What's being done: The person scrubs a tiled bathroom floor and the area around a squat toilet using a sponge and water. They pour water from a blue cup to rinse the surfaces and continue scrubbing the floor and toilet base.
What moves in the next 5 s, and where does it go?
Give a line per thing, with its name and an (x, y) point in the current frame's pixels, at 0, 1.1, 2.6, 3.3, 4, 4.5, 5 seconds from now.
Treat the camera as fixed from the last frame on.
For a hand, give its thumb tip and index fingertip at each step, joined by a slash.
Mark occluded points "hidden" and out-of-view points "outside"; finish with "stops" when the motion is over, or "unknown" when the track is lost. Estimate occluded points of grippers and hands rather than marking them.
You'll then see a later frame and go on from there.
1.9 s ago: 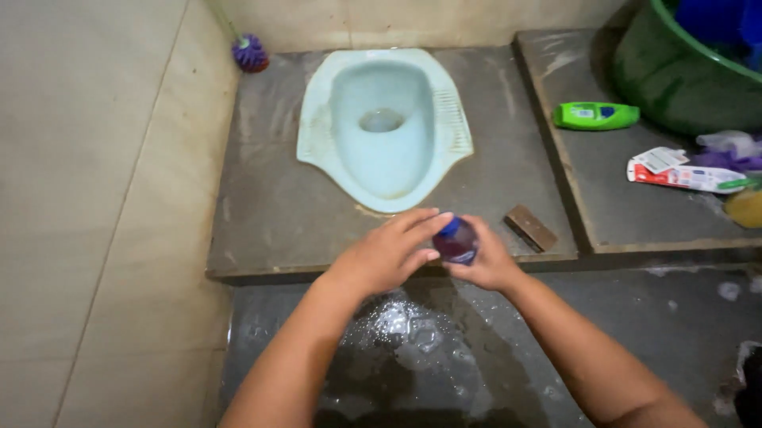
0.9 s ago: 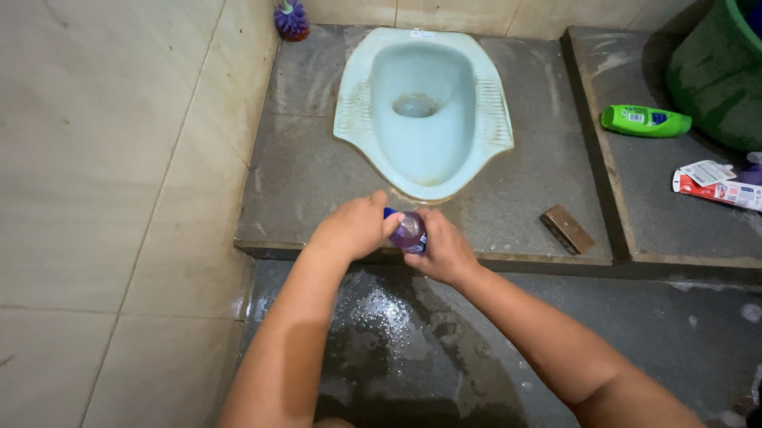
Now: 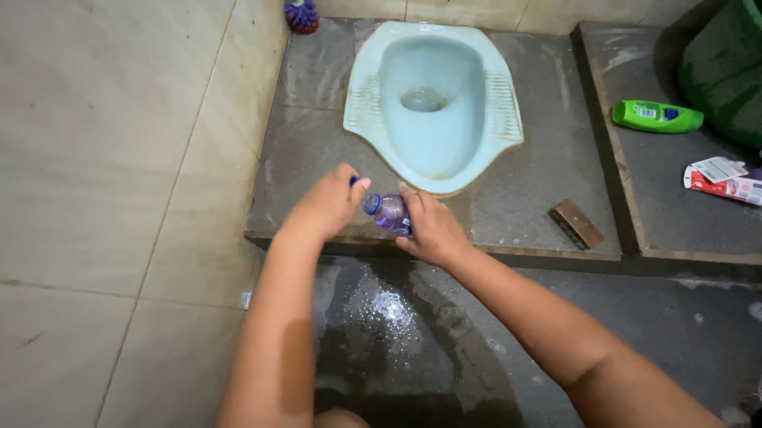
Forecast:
purple cleaner bottle: (393, 215) (497, 212) (591, 215) (730, 205) stops
blue bottle cap: (355, 183) (419, 203) hidden outside outside stops
left hand: (364, 182)/(353, 184) (420, 216)/(420, 191) (591, 208)/(590, 199) (664, 264)/(670, 223) (674, 254)/(689, 213) (657, 257)/(684, 216) (644, 250)/(680, 218)
right hand: (396, 244)/(402, 192) (475, 235)/(507, 195) (563, 237)/(578, 187) (727, 235)/outside outside outside outside

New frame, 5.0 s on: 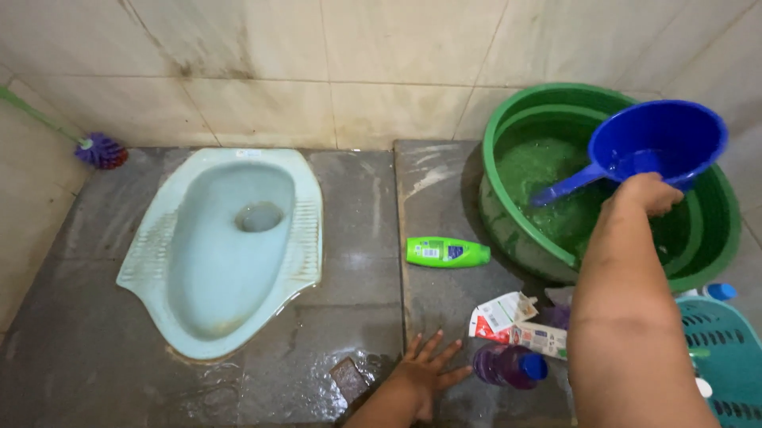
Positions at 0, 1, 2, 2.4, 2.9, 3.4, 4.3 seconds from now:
blue plastic water dipper: (656, 145) (580, 146) (247, 115) (99, 116) (1, 259) outside (577, 153)
left hand: (419, 422)/(470, 370) (360, 306)/(350, 264) (108, 364)/(106, 326) (101, 372)/(95, 332) (88, 370)/(87, 341) (41, 353)/(51, 347) (101, 376)/(107, 363)
right hand: (656, 178)/(662, 183) (590, 158)/(586, 164) (230, 130)/(229, 120) (89, 141)/(96, 123) (34, 308)/(46, 252) outside (509, 224)/(560, 208)

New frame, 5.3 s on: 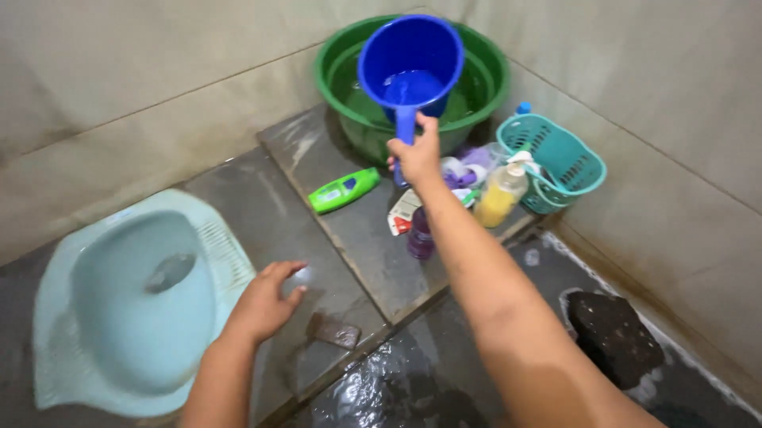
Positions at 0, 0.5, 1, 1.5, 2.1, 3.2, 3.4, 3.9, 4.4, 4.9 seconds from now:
blue plastic water dipper: (411, 68) (408, 89) (404, 96) stops
brown scrub brush: (333, 331) (333, 331) (324, 328) (238, 420) (270, 367) (276, 344) outside (218, 418) (297, 357) (356, 317)
left hand: (300, 291)/(304, 266) (359, 290)/(368, 245) outside outside outside outside outside outside outside outside
right hand: (391, 144)/(414, 116) (387, 138)/(404, 127) (317, 349)/(316, 312) outside/(218, 426) (265, 368)/(258, 367) (279, 341)/(267, 338) outside (225, 415)/(208, 410) (290, 356)/(305, 364) (344, 323)/(348, 317)

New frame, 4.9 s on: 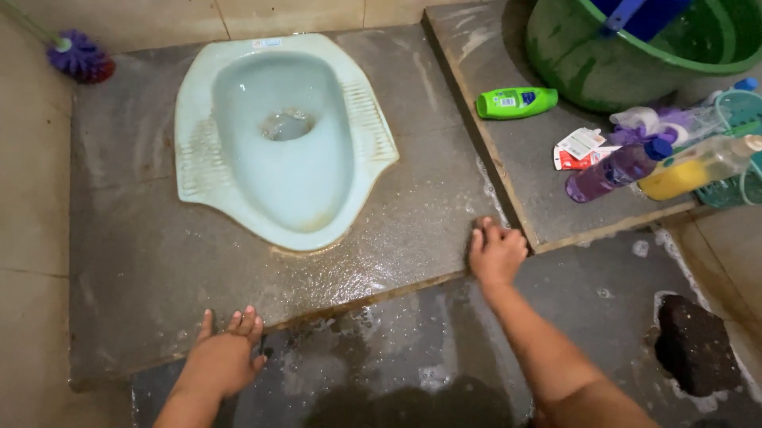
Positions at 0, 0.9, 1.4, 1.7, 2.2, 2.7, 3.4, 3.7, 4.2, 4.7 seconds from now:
brown scrub brush: (485, 235) (254, 251) (184, 339) (164, 354) (90, 310) (111, 303) (96, 281) (85, 296) (110, 193) (233, 240)
left hand: (262, 362)/(259, 320) (225, 397)/(214, 342) (192, 421)/(177, 372) outside/(182, 380) (199, 418)/(192, 381) (197, 389)/(191, 354) (206, 371)/(188, 327) (216, 372)/(193, 328) (180, 349)/(198, 309) (189, 337)/(194, 306)
right hand: (470, 237)/(476, 233) (254, 263)/(251, 254) (193, 327)/(188, 327) (167, 342)/(156, 340) (102, 318)/(94, 308) (119, 303)/(123, 309) (103, 291)/(105, 288) (95, 299)/(94, 295) (107, 209)/(101, 205) (224, 248)/(219, 242)

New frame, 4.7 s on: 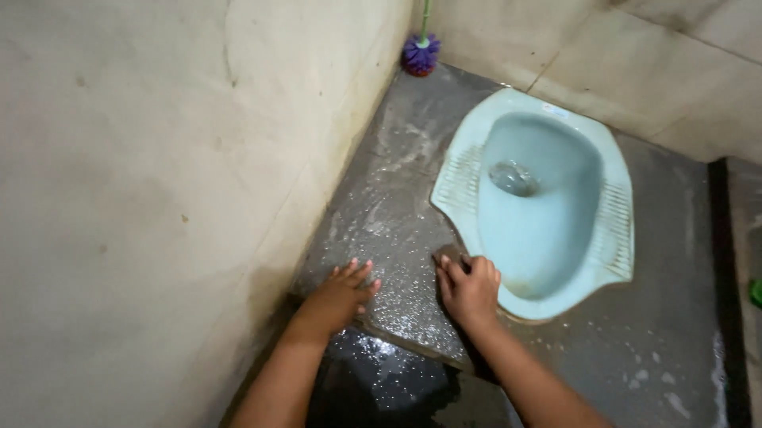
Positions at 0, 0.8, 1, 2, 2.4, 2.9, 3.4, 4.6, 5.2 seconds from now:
brown scrub brush: (450, 260) (385, 309) (556, 339) (587, 347) (620, 367) (679, 403) (697, 403) (683, 280) (646, 194)
left hand: (360, 310)/(377, 287) (366, 330)/(361, 304) (414, 375)/(413, 344) (528, 400)/(528, 360) outside/(590, 381) outside/(623, 381) outside/(619, 380) (640, 404)/(647, 347) (594, 374)/(636, 343)
right hand: (435, 260)/(435, 253) (383, 325)/(382, 312) (541, 338)/(545, 335) (580, 337)/(582, 329) (620, 376)/(623, 378) (682, 407)/(675, 412) (741, 335)/(757, 331) (640, 283)/(673, 270) (625, 209)/(639, 194)

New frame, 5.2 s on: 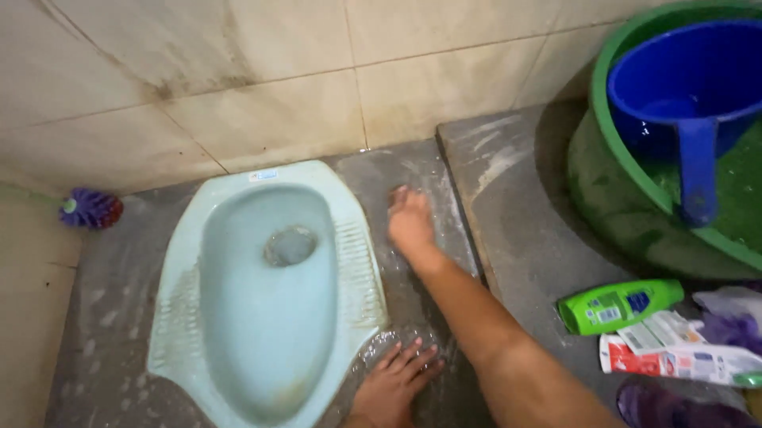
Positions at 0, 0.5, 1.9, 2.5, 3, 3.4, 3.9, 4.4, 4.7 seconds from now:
brown scrub brush: (400, 199) (427, 160) (456, 305) (392, 378) outside outside outside outside outside
left hand: (421, 424)/(442, 368) (426, 391)/(447, 368) outside/(444, 352) outside outside outside outside outside outside
right hand: (405, 212)/(409, 192) (423, 168)/(422, 159) (453, 305)/(455, 281) (394, 358)/(404, 365) outside/(351, 418) outside outside outside outside

